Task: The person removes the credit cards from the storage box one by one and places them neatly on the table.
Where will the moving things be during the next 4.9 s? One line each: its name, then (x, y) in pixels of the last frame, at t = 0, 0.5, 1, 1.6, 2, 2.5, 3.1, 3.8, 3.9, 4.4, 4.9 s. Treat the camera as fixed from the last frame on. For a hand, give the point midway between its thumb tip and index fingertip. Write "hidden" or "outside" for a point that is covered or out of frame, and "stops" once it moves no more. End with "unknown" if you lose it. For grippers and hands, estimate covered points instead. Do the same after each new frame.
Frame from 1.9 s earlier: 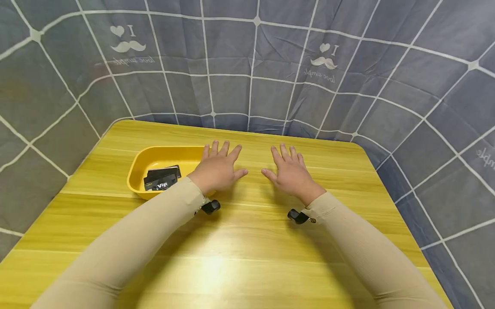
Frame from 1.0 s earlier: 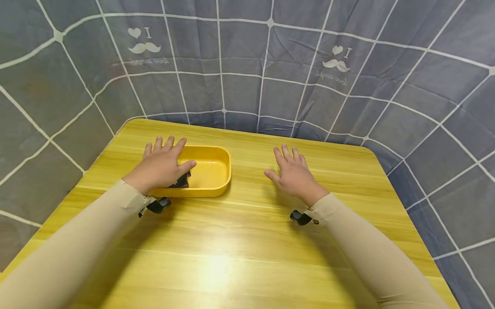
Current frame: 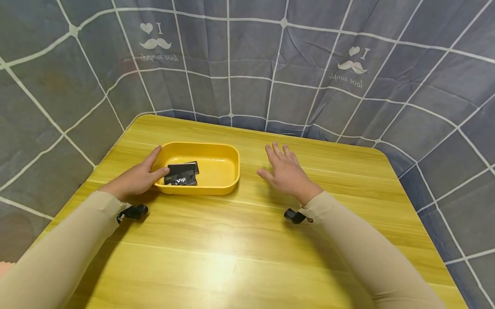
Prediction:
dark VIP credit card: (181, 179) (181, 179) (181, 179) (181, 179) (181, 179) (190, 184) (193, 183) stops
left hand: (162, 157) (163, 157) (168, 159) (170, 160) stops

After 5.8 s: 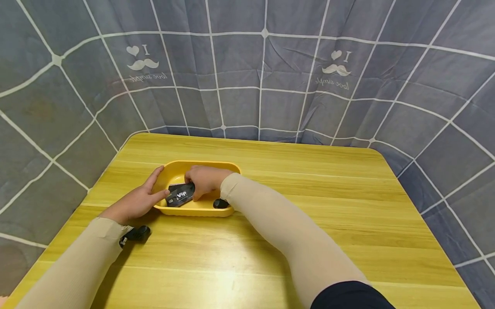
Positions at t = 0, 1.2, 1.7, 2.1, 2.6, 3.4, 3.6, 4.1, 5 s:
dark VIP credit card: (181, 195) (209, 176) (247, 164) (268, 164) (278, 174) (279, 179) stops
left hand: (163, 177) (164, 185) (164, 184) (164, 184) (164, 183) (163, 187) stops
right hand: (187, 193) (215, 174) (254, 163) (275, 166) (284, 175) (284, 180) stops

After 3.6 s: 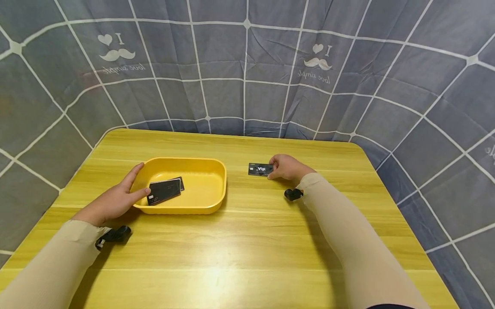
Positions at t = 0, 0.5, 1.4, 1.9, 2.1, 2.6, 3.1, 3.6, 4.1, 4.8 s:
right hand: (266, 172) (265, 174) (264, 174) (264, 174) (264, 174) (264, 173) (264, 173) (264, 168) (229, 148) (164, 169)

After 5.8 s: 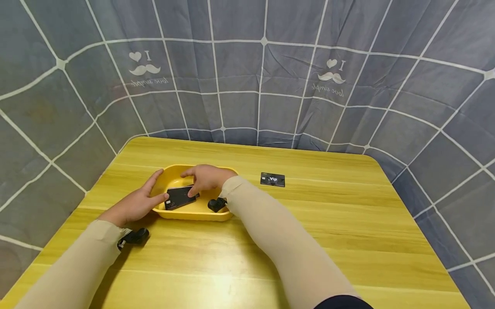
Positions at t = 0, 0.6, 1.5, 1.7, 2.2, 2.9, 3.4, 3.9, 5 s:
plain black credit card: (180, 197) (180, 197) (180, 196) (180, 195) (179, 193) (179, 193) (179, 193) (180, 190) (242, 154)
right hand: (181, 186) (187, 196) (187, 192) (187, 191) (186, 188) (186, 189) (185, 188) (189, 182) (249, 153)

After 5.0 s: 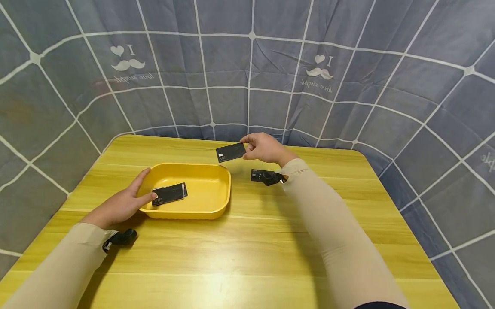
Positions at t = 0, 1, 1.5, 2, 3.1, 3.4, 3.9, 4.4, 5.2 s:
plain black credit card: (231, 152) (287, 167) (291, 173) (288, 175) (288, 174) (288, 175) (290, 177) stops
right hand: (238, 150) (294, 167) (298, 173) (295, 175) (294, 175) (294, 176) (296, 179) stops

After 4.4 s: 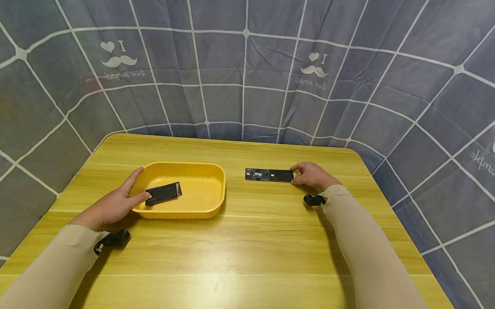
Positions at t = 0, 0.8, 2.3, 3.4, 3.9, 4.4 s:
right hand: (288, 177) (288, 178) (288, 177) (288, 177) (284, 160) (247, 152)

